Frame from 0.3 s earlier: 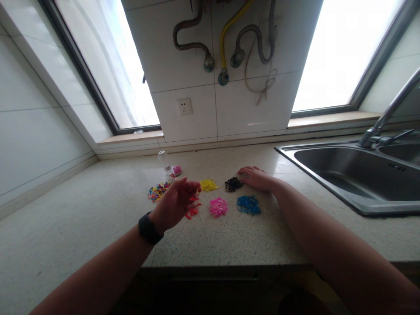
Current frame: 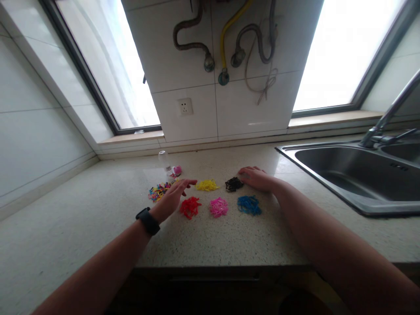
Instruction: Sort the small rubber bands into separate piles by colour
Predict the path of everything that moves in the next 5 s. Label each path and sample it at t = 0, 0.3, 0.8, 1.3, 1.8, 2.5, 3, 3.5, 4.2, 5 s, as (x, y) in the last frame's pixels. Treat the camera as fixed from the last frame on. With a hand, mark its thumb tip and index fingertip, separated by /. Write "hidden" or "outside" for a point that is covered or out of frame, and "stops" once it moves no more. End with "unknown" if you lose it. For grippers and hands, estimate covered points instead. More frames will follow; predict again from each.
left hand: (187, 181)/(197, 183) (191, 183)/(200, 183) (188, 180)/(199, 178) (186, 179)/(197, 178) (244, 287)/(256, 249) (242, 286)/(257, 264) (241, 281)/(254, 265) (240, 285)/(255, 265) (242, 282)/(256, 265) (240, 281)/(258, 265)
right hand: (241, 179)/(238, 174) (241, 179)/(237, 175) (240, 179)/(238, 175) (240, 179)/(238, 175) (241, 178)/(239, 174) (202, 187)/(193, 182) unknown

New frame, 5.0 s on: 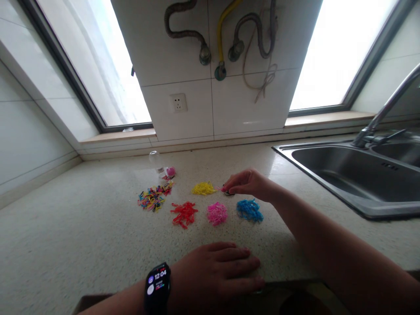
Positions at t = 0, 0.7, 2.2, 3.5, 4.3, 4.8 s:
right hand: (228, 194)/(223, 189) (226, 203)/(223, 201) (225, 199)/(227, 201) stops

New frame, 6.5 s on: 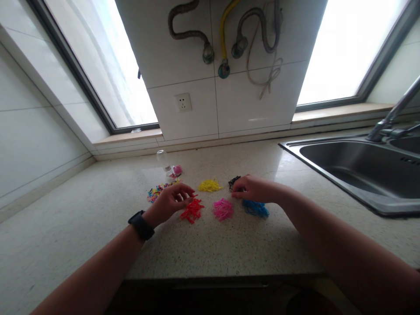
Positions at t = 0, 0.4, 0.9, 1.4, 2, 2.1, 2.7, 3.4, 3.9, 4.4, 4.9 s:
left hand: (193, 200)/(193, 194) (193, 196)/(198, 193) (193, 196)/(198, 193) (192, 201)/(196, 199) (193, 211)/(201, 210) (192, 211)/(200, 211) (194, 206)/(198, 210) (178, 189)/(182, 184) (180, 190)/(182, 191) (180, 190)/(181, 192) (178, 190)/(179, 190)

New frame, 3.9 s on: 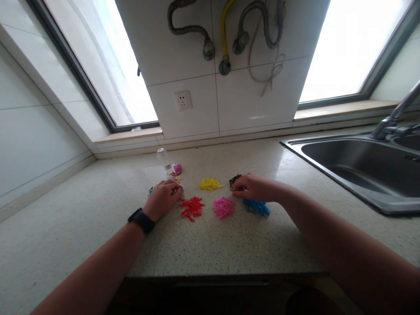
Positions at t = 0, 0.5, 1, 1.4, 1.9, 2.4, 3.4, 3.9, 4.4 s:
left hand: (180, 189)/(183, 190) (180, 188)/(181, 190) (178, 188)/(179, 189) (177, 188)/(178, 189) (177, 187)/(179, 187) (177, 188)/(179, 186) (174, 181)/(179, 179) (173, 181)/(177, 181) (175, 181)/(177, 182)

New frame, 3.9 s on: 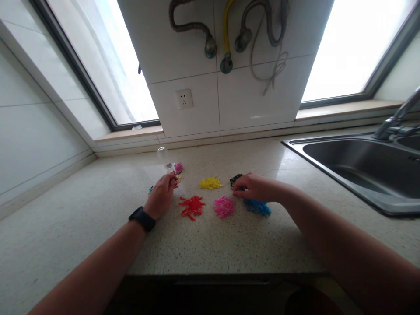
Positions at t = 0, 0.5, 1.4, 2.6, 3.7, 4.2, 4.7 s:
black rubber band: (176, 180) (177, 180) (178, 179) (212, 199) (241, 178) hidden hidden
left hand: (174, 180)/(178, 180) (176, 180)/(178, 181) (176, 180)/(179, 182) (205, 200)/(208, 200) (202, 203)/(203, 205) (198, 198)/(198, 202) (162, 177)/(164, 178)
right hand: (235, 195)/(236, 197) (235, 195)/(236, 197) (235, 195)/(236, 197) (220, 203)/(216, 197) (244, 178)/(244, 180) (245, 173)/(246, 176) (246, 170)/(247, 173)

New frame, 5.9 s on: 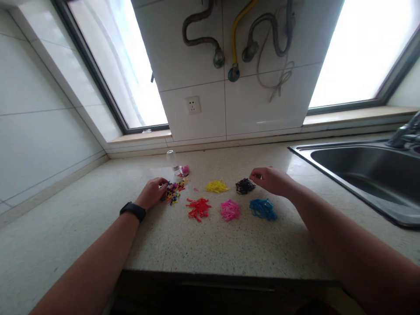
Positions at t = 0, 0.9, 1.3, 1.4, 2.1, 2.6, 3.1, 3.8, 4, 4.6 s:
blue rubber band: hidden hidden hidden (175, 185) (198, 187) (218, 199) (224, 204) (226, 204) (227, 204) (232, 201)
left hand: (168, 184)/(169, 185) (173, 182)/(173, 186) (175, 185)/(173, 187) (175, 186)/(174, 187) (195, 190)/(195, 192) (214, 203)/(213, 205) (221, 209)/(220, 208) (222, 210)/(222, 209) (224, 208)/(223, 208) (231, 198)/(229, 204)
right hand: (251, 177)/(252, 180) (251, 179)/(251, 181) (250, 180)/(251, 181) (250, 180)/(250, 182) (242, 186)/(241, 188) (234, 199)/(230, 197) (229, 212)/(229, 210) (231, 207)/(227, 204) (232, 205)/(230, 204) (235, 189)/(233, 188)

